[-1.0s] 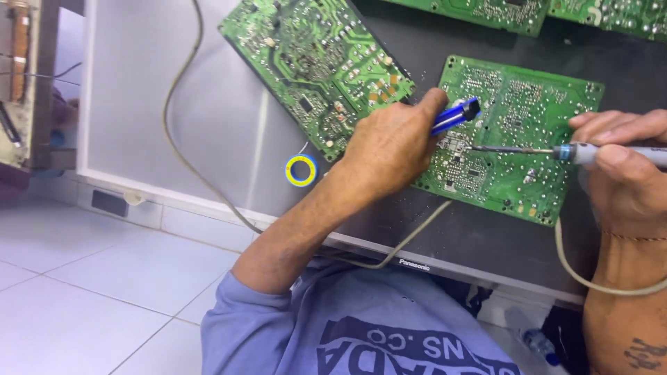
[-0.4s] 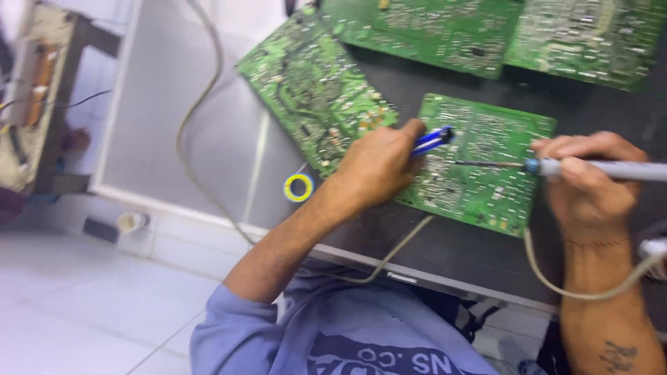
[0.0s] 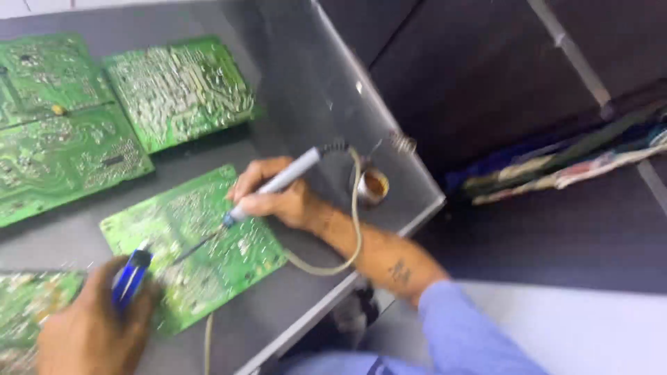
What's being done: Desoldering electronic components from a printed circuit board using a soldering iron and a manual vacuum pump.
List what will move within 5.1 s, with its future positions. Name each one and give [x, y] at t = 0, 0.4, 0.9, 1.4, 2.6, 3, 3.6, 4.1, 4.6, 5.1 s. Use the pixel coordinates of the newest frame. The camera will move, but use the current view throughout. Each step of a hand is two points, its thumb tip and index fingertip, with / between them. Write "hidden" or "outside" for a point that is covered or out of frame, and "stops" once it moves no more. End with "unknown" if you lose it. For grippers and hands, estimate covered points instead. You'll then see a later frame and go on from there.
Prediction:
blue desoldering pump: [127, 285] [184, 221] [190, 221] [154, 245] [31, 201] [48, 209] [94, 193] [102, 194] [107, 194] [50, 199]
grey soldering iron: [261, 194] [313, 142] [297, 160] [325, 116] [289, 128] [292, 140] [287, 149] stops
left hand: [165, 275]/[138, 259] [191, 235]/[188, 215] [203, 236]/[179, 206] [196, 261]/[174, 267] [33, 167]/[79, 168] [52, 180]/[82, 172] [124, 177]/[102, 166] [135, 178]/[109, 168] [139, 180]/[116, 170] [92, 175]/[55, 163]
right hand: [249, 200]/[249, 191] [287, 161]/[278, 149] [293, 160]/[288, 151] [333, 103]/[338, 98] [271, 127]/[271, 123] [276, 147]/[277, 138] [267, 160]/[271, 150] [269, 164]/[269, 152] [272, 158]/[275, 148] [271, 159]/[278, 149]

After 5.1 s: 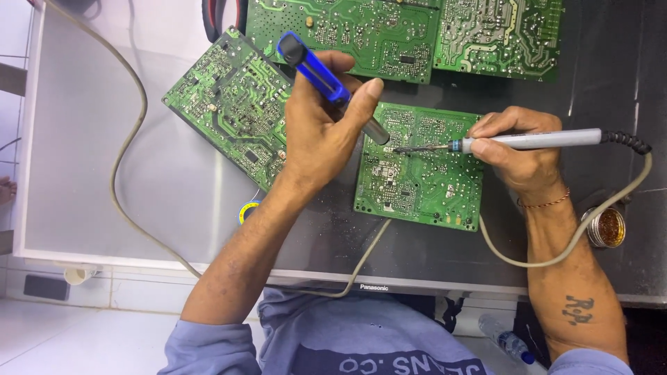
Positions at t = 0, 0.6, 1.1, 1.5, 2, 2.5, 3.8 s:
blue desoldering pump: [336, 92] [315, 80] [313, 93] [333, 84] [352, 84] [354, 93] [343, 97]
grey soldering iron: [500, 143] [499, 143] [500, 142] [499, 142] [500, 142] [501, 144] [524, 125]
left hand: [376, 88]/[352, 66] [329, 66]/[343, 75] [295, 56]/[318, 48] [333, 48]/[342, 40] [374, 79]/[355, 58] [380, 88]/[360, 69] [365, 83]/[358, 75]
right hand: [474, 145]/[483, 139] [475, 143]/[480, 136] [476, 143]/[482, 137] [475, 143]/[481, 136] [475, 142]/[479, 134] [473, 146]/[479, 137] [512, 119]/[514, 115]

